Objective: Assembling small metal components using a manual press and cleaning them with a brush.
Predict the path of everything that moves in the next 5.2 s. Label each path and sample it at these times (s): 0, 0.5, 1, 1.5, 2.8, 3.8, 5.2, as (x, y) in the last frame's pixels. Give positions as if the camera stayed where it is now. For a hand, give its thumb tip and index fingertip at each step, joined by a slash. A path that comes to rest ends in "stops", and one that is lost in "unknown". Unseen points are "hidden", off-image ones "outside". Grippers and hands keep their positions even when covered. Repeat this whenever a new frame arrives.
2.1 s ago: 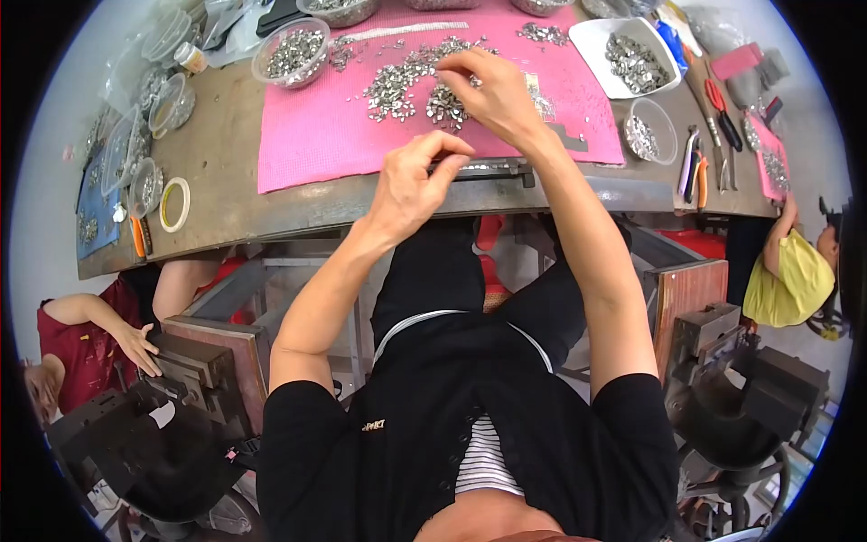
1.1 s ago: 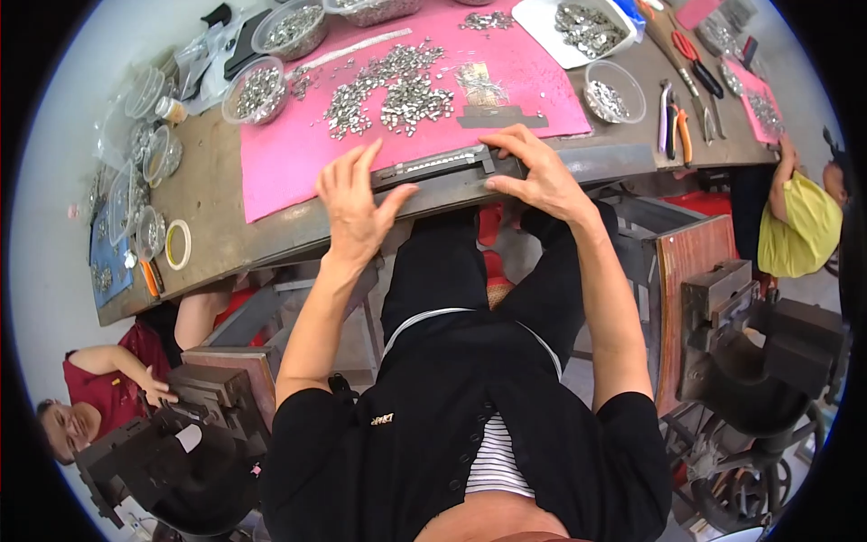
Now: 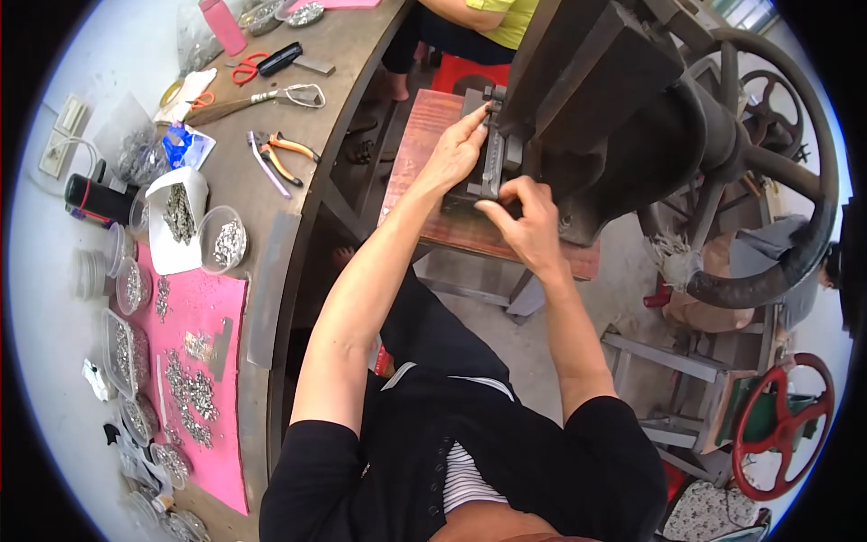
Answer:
long dark hinged metal jig: (493, 154) (491, 159) (493, 157) (494, 154) (512, 176) (262, 378) (263, 396)
dark iron press handwheel with rag wrap: (745, 157) (742, 152) (736, 151) (731, 140) (718, 136) (474, 496) (474, 496)
silver metal link strip: (494, 153) (491, 158) hidden hidden hidden hidden (240, 403)
left hand: (486, 127)/(491, 104) (505, 208)/(474, 137) unknown
right hand: (478, 208)/(504, 199) (724, 251)/(725, 261) (820, 158)/(813, 171) (779, 232)/(785, 232) unknown

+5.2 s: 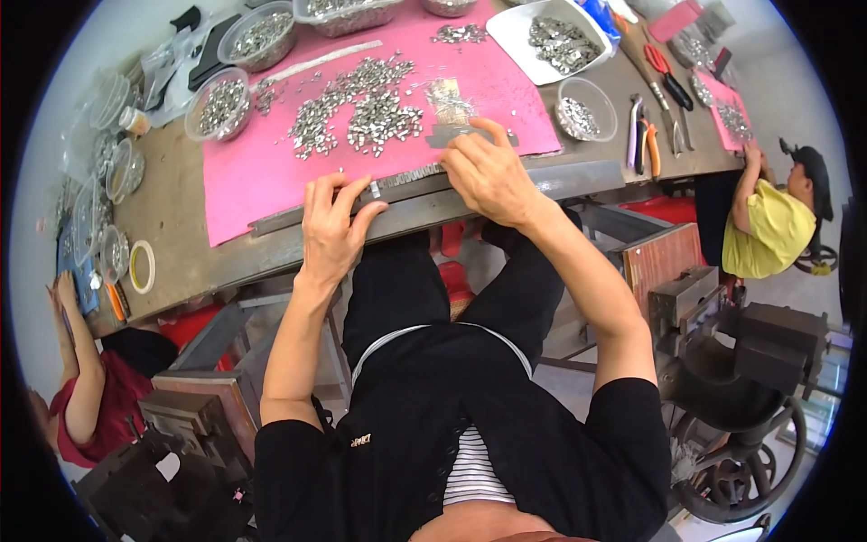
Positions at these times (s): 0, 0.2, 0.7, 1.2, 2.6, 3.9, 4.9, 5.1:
long dark hinged metal jig: (390, 188) (395, 187) (339, 200) (339, 200) (339, 200) (339, 200) (422, 179) (396, 184)
left hand: (381, 205)/(366, 176) (387, 201)/(369, 164) (500, 129)/(509, 123) (500, 123)/(504, 116) (503, 126)/(502, 118) (427, 174)/(423, 167) (413, 173)/(403, 158) (383, 202)/(358, 175)
right hand: (452, 165)/(445, 159) (561, 62)/(561, 47) (514, 115)/(518, 112) (519, 115)/(522, 110) (520, 119)/(519, 112) (448, 173)/(452, 165) (514, 135)/(520, 131) (477, 155)/(480, 148)

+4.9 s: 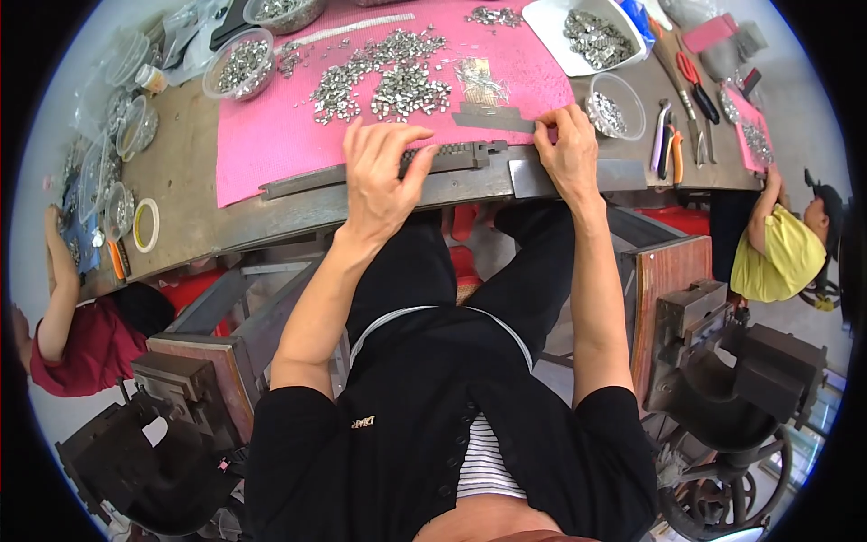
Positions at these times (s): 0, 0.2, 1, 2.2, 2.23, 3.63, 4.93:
long dark hinged metal jig: (440, 159) (413, 161) (412, 159) (419, 160) (420, 159) (418, 158) (399, 163)
left hand: (433, 149)/(425, 133) (400, 177)/(377, 147) (396, 181)/(371, 152) (392, 160)/(390, 156) (392, 161)/(390, 156) (399, 158)/(395, 151) (376, 149)/(358, 114)
right hand: (539, 124)/(545, 120) (501, 138)/(505, 132) (621, 100)/(622, 93) (534, 126)/(533, 118) (533, 127)/(533, 119) (471, 146)/(474, 144) (479, 146)/(480, 139)

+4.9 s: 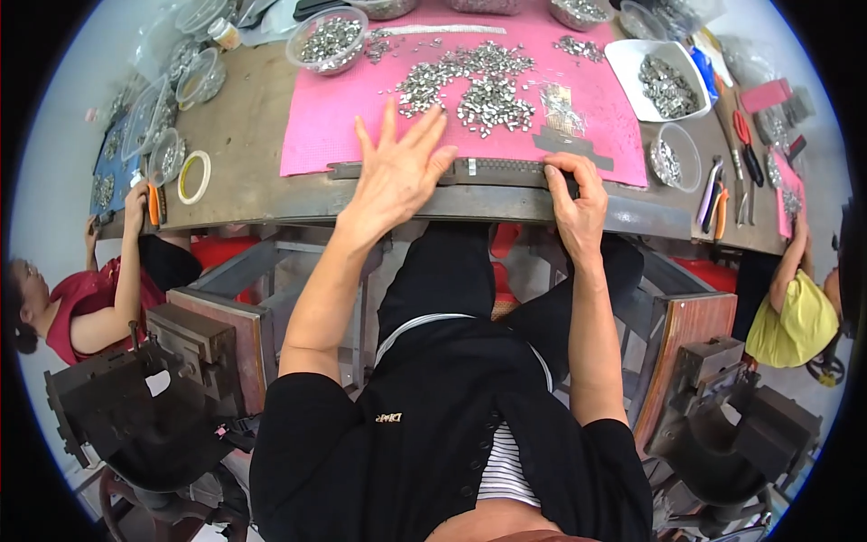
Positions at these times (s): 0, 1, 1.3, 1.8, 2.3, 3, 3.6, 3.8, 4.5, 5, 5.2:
left hand: (453, 153)/(438, 115) (434, 124)/(432, 118) (474, 159)/(471, 153) (473, 156)/(471, 148) (450, 120)/(448, 113) (488, 167)/(488, 159) (442, 126)/(442, 118) (443, 128)/(443, 120) (450, 128)/(445, 122) (491, 160)/(490, 154) (503, 167)/(501, 161)
right hand: (549, 170)/(551, 164) (459, 118)/(462, 114) (502, 161)/(504, 155) (502, 174)/(500, 165) (468, 124)/(467, 118) (517, 131)/(521, 128) (472, 126)/(470, 119) (463, 120)/(462, 115) (519, 162)/(526, 159) (516, 168)/(520, 160) (538, 159)/(540, 152)

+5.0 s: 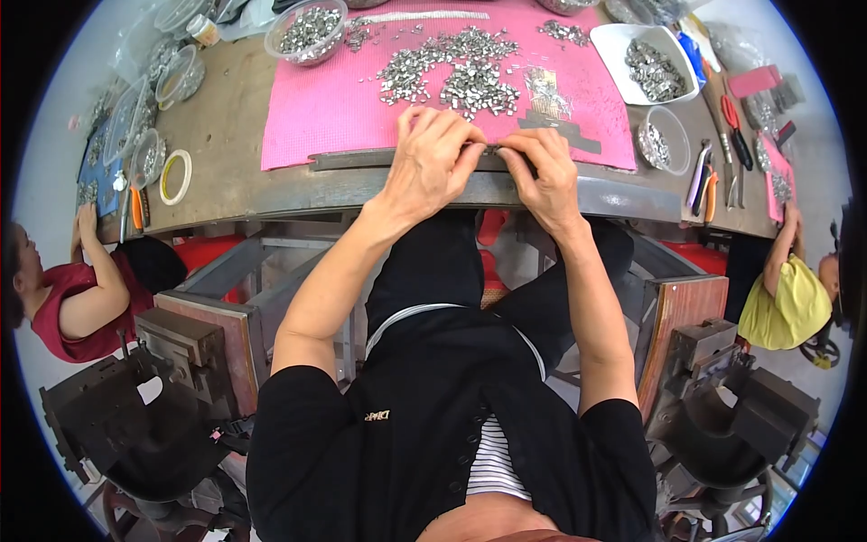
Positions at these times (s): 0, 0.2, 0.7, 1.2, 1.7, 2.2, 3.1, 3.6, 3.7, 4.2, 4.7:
long dark hinged metal jig: (488, 160) (488, 160) (488, 160) (488, 160) (468, 154) (479, 157) (468, 164) (463, 155) (456, 156) stops
left hand: (477, 146)/(475, 139) (490, 152)/(487, 146) (473, 154)/(478, 145) (449, 155)/(459, 151) (452, 154)/(461, 146) (465, 154)/(462, 138) (445, 177)/(432, 162) (444, 161)/(429, 136) (453, 149)/(440, 113) (445, 141)/(448, 123) (444, 119)/(438, 113)
right hand: (502, 153)/(507, 145) (524, 143)/(527, 136) (491, 112)/(492, 106) (437, 93)/(440, 90) (519, 148)/(521, 141) (521, 160)/(518, 146) (533, 179)/(544, 158) (531, 167)/(539, 143) (526, 146)/(532, 128) (499, 121)/(500, 110) (527, 126)/(525, 116)

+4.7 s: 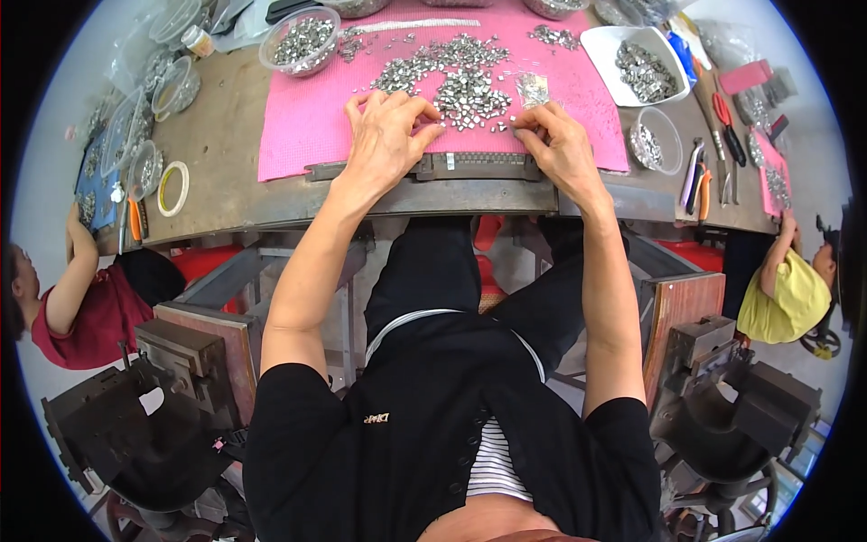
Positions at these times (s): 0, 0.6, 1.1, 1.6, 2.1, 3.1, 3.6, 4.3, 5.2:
left hand: (438, 127)/(432, 121) (437, 125)/(435, 117) (437, 127)/(434, 118) (436, 127)/(439, 118) (437, 128)/(436, 119) (458, 163)/(456, 148) (450, 139)/(446, 129) (448, 121)/(439, 114) (442, 124)/(435, 118)
right hand: (519, 131)/(518, 122) (502, 124)/(511, 121) (503, 127)/(511, 124) (499, 132)/(500, 124) (499, 133)/(499, 124) (484, 153)/(483, 145) (490, 130)/(490, 126) (482, 127)/(484, 121) (506, 125)/(510, 121)

